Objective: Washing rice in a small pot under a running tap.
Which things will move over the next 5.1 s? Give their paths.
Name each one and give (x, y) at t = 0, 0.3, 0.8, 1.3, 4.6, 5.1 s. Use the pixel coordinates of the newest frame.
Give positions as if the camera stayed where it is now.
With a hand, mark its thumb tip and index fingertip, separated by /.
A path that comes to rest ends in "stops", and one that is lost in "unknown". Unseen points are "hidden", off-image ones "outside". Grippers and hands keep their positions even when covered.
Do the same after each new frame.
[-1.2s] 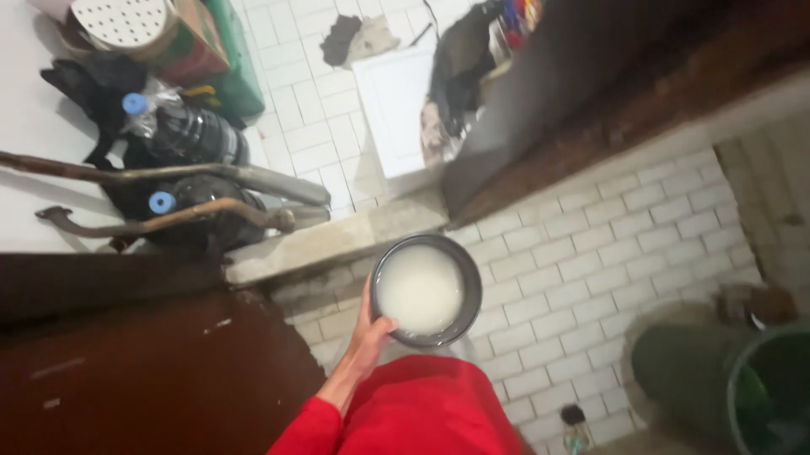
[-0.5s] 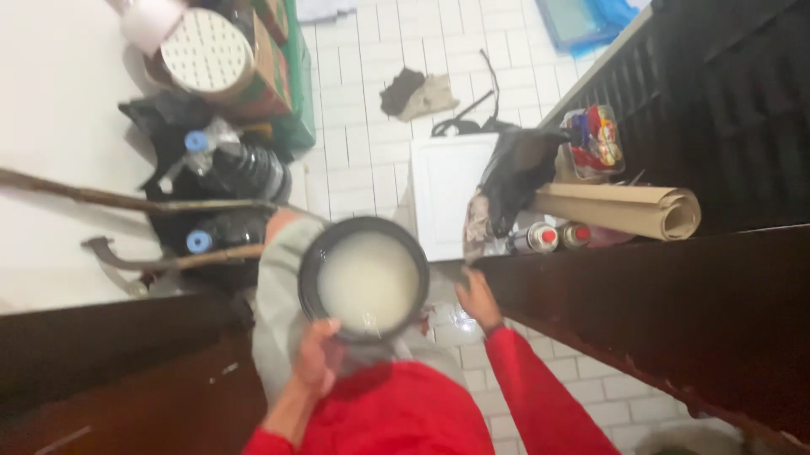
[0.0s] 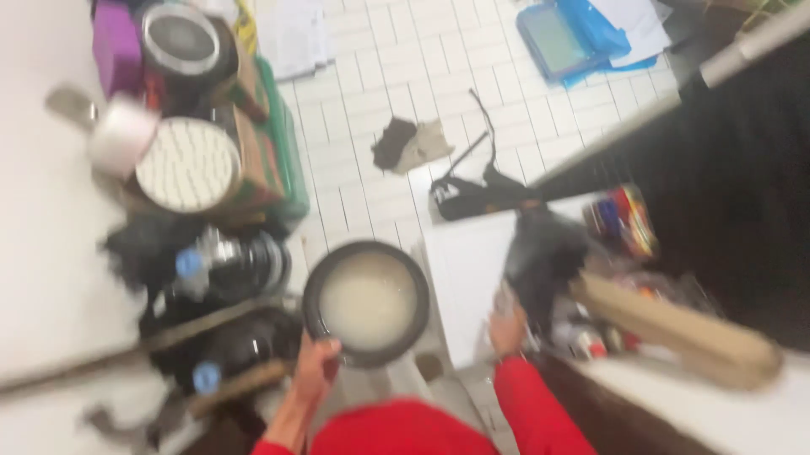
small dark pot of rice: (366, 303) (330, 263) (324, 191) (370, 196) outside outside
dark brown cloth: (392, 143) (392, 143) (392, 143) (392, 143) (392, 143) (372, 114)
left hand: (334, 346)/(332, 311) (298, 292)/(293, 251) (299, 202)/(298, 183) (340, 210)/(332, 194) unknown
right hand: (493, 311)/(508, 295) (452, 314)/(464, 316) (372, 207)/(372, 199) (382, 207)/(388, 202) unknown

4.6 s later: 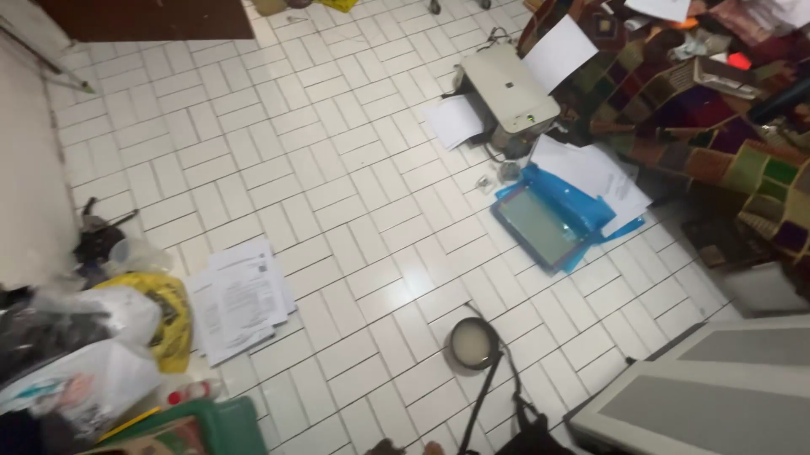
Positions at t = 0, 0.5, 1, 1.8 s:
dark brown cloth: (385, 447) (387, 433) (389, 421) outside

